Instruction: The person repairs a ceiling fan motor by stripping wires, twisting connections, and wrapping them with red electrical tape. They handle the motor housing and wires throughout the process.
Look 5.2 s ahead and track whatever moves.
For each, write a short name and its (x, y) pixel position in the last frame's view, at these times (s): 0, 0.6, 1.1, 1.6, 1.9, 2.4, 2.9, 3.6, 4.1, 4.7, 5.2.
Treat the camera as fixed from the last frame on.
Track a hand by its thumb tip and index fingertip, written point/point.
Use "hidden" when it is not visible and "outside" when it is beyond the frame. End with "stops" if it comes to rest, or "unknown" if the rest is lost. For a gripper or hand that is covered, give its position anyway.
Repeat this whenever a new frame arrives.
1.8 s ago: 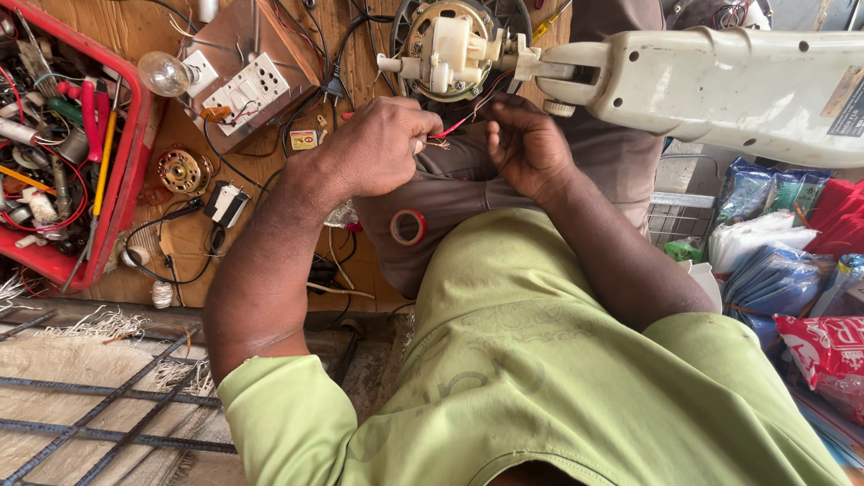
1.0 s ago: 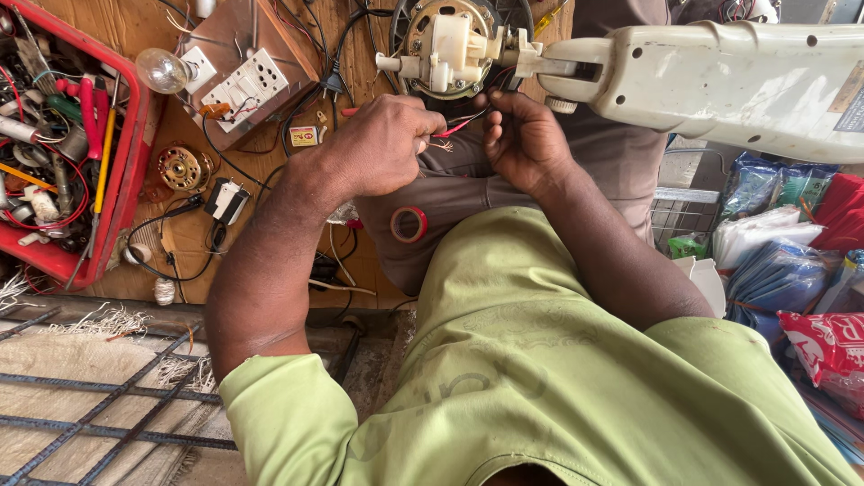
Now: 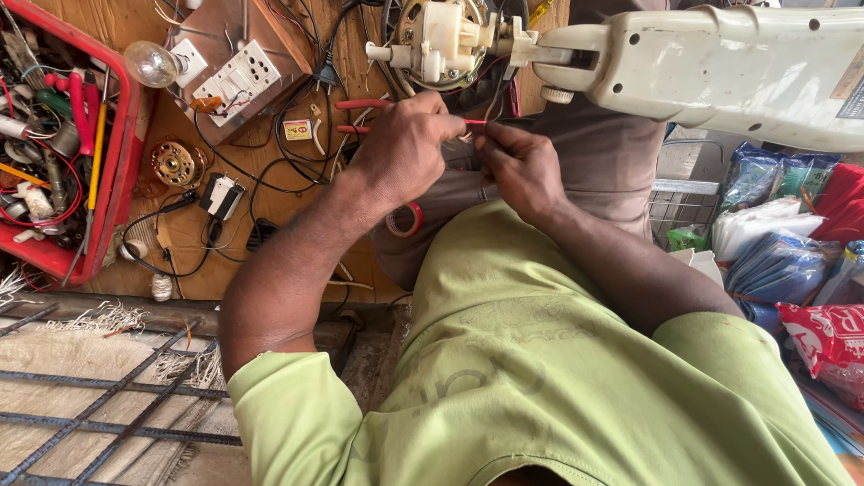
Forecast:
thin fan motor wires: (477, 124) (472, 125) (459, 122) (457, 125) (461, 130) (458, 130) (461, 138) (511, 110) (495, 113) (462, 114) (462, 115)
left hand: (435, 131)/(461, 128) (441, 129)/(464, 83) (448, 121)/(467, 79) (444, 120)/(459, 103) (442, 126)/(459, 97) (437, 135)/(455, 91) (439, 137)/(455, 100) (494, 110)/(509, 101) (490, 111)/(498, 89) (449, 116)/(460, 92) (454, 118)/(463, 104)
right hand: (478, 140)/(471, 128) (487, 127)/(489, 123) (465, 132)/(460, 125) (468, 134)/(463, 126) (478, 143)/(486, 121) (456, 148)/(460, 136) (487, 115)/(476, 132) (514, 118)/(517, 134) (497, 123)/(494, 117) (469, 124)/(468, 117) (471, 125)/(468, 120)

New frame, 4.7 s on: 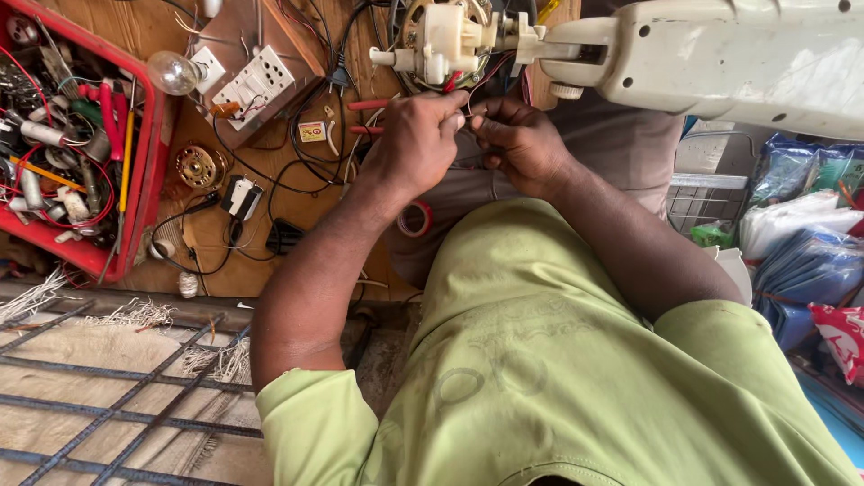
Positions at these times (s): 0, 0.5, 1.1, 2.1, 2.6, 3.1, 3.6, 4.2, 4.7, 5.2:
thin fan motor wires: (468, 112) (469, 113) (470, 110) (470, 115) (476, 108) (471, 104) (474, 113) (488, 109) (497, 106) (488, 110)
left hand: (455, 115)/(466, 89) (461, 117)/(469, 102) (460, 110)/(467, 100) (458, 117)/(468, 108) (459, 116)/(470, 107) (457, 112)/(467, 101) (454, 116)/(467, 106) (478, 109)/(490, 103) stops
right hand: (477, 122)/(475, 115) (478, 123)/(475, 118) (478, 118)/(475, 114) (472, 135)/(475, 115) (484, 114)/(476, 121) (474, 127)/(476, 110) (504, 122)/(488, 127) (488, 122)/(489, 111) (497, 133)/(510, 106) (493, 114)/(488, 120)

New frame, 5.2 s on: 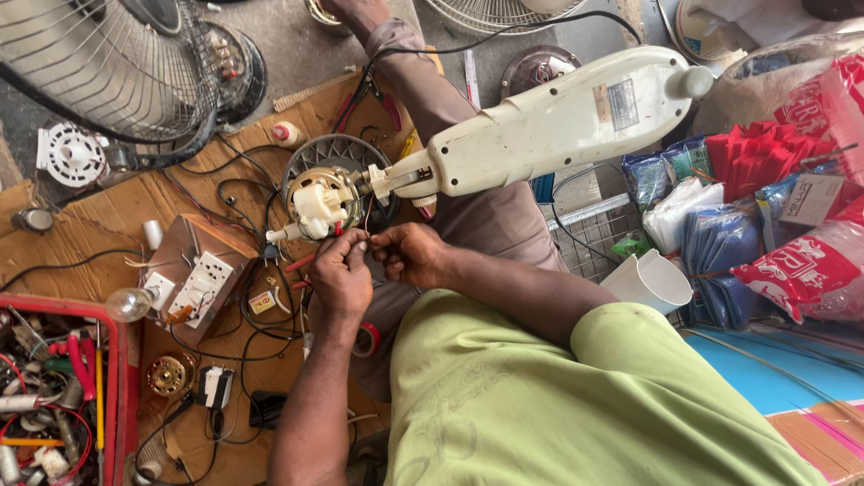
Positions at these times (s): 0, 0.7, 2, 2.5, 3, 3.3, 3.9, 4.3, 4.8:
left hand: (358, 244)/(362, 233) (360, 249)/(363, 241) (359, 251)/(363, 243) (358, 252)/(360, 243) (357, 254)/(361, 244) (359, 252)/(360, 239) (360, 251)/(357, 234) (362, 252)/(358, 235) (349, 265)/(343, 248)
right hand: (375, 237)/(375, 242) (380, 249)/(379, 251) (379, 265)/(378, 241) (374, 247)/(374, 239) (375, 241)/(379, 245) (379, 242)/(384, 246) (376, 239)/(379, 245) (374, 243)/(382, 244) (374, 218)/(377, 244)

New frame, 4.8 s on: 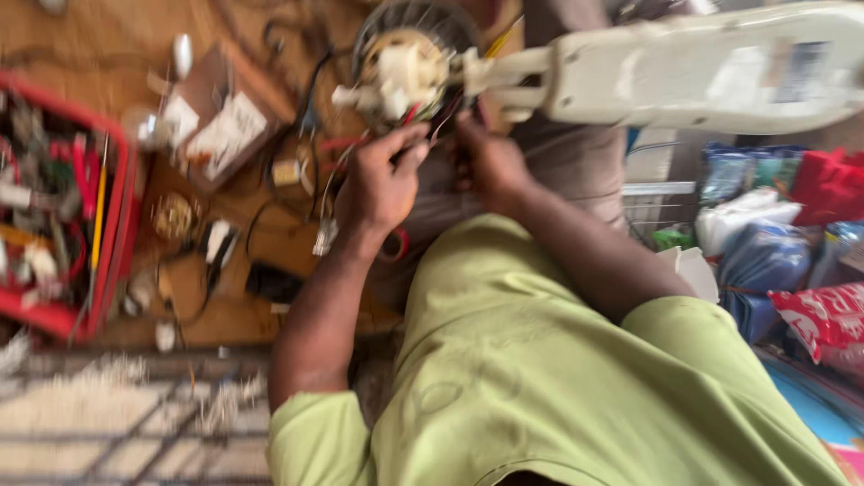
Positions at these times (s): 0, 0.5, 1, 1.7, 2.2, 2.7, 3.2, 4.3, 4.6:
red electrical tape roll: (393, 244) (393, 244) (393, 244) (383, 248) (420, 213) (456, 194) (466, 195) (482, 210) (485, 209)
thin fan motor wires: (439, 132) (422, 140) (422, 149) (409, 139) stops
left hand: (419, 153)/(421, 132) (408, 154)/(409, 135) (406, 168)/(397, 123) (396, 263)/(366, 222) (431, 240)/(413, 192) (427, 191)/(441, 166) (454, 183)/(465, 165) (475, 177)/(480, 195) (476, 177)/(480, 192)
right hand: (464, 113)/(452, 144) (441, 126)/(430, 144) (436, 143)/(436, 148) (429, 236)/(418, 224) (459, 234)/(443, 211) (470, 219)/(458, 208) (482, 222)/(471, 210) (504, 213)/(502, 207) (506, 213)/(502, 202)

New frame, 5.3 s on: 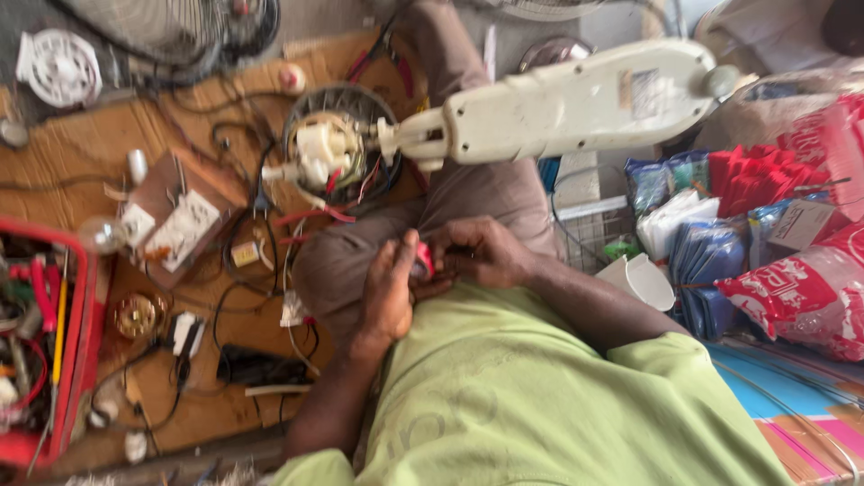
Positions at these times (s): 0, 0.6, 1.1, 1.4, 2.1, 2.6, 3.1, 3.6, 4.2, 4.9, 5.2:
red electrical tape roll: (421, 259) (431, 249) (428, 245) (424, 244) (428, 253) (431, 251) (429, 256) (431, 256) (424, 257) (405, 237) (379, 227)
thin fan motor wires: (351, 207) (351, 207) (351, 207) (351, 207) (351, 207) (351, 207) (351, 207) (351, 207) (351, 207) (358, 211) (372, 211)
left hand: (409, 235)/(421, 251) (382, 247)/(386, 233) (409, 254)/(406, 236) (405, 251)/(402, 244) (415, 260)/(400, 254) (407, 256)/(403, 246) (411, 259)/(399, 258) (408, 258)/(405, 252) (406, 255)/(397, 254) (349, 234)/(339, 210) (348, 228)/(349, 211)
right hand: (444, 265)/(440, 258) (451, 266)/(448, 249) (445, 273)/(448, 247) (441, 275)/(440, 250) (446, 275)/(441, 255) (448, 268)/(445, 249) (448, 273)/(443, 256) (444, 274)/(444, 259) (436, 265)/(427, 264) (417, 242)/(411, 244) (390, 232)/(383, 233)

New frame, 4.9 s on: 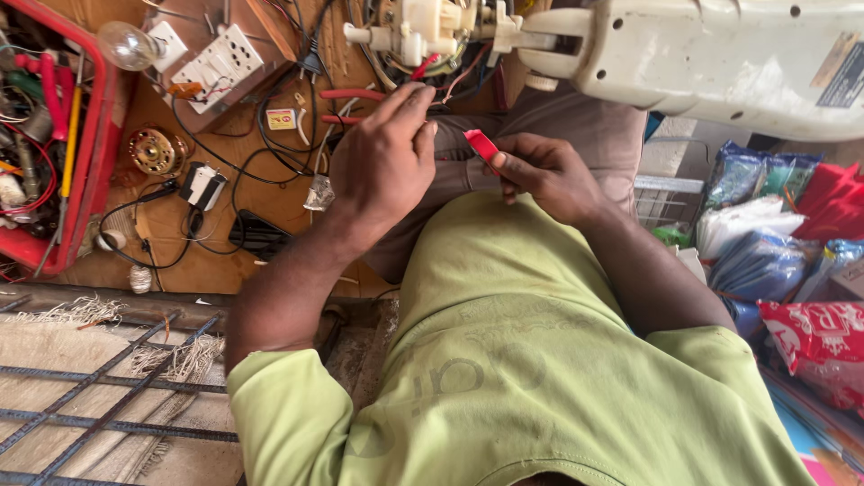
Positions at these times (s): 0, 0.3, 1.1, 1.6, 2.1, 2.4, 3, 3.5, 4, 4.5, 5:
red electrical tape roll: (485, 149) (458, 127) (451, 118) (451, 124) (450, 131) (452, 130) (478, 102) (476, 98) (477, 107) (443, 101) (447, 132)
thin fan motor wires: (441, 100) (452, 107) (457, 103) (456, 104) (451, 107) (448, 99) (467, 98) (465, 98) (473, 103) (449, 115) (452, 116)
left hand: (429, 122)/(429, 89) (428, 116)/(435, 96) (443, 117)/(444, 86) (440, 115)/(441, 102) (435, 111)/(435, 111) (418, 119)/(433, 104) (457, 131)/(461, 116) (468, 125)/(464, 115) (473, 121)/(456, 125) (437, 104)/(418, 129) (430, 127)/(432, 120)
right hand: (497, 159)/(487, 159) (469, 138)/(459, 136) (466, 138)/(453, 125) (463, 141)/(451, 129) (461, 147)/(449, 134) (481, 126)/(467, 101) (509, 89)/(503, 87) (506, 81)/(494, 81) (507, 81)/(490, 80) (452, 146)/(450, 111) (455, 153)/(461, 145)

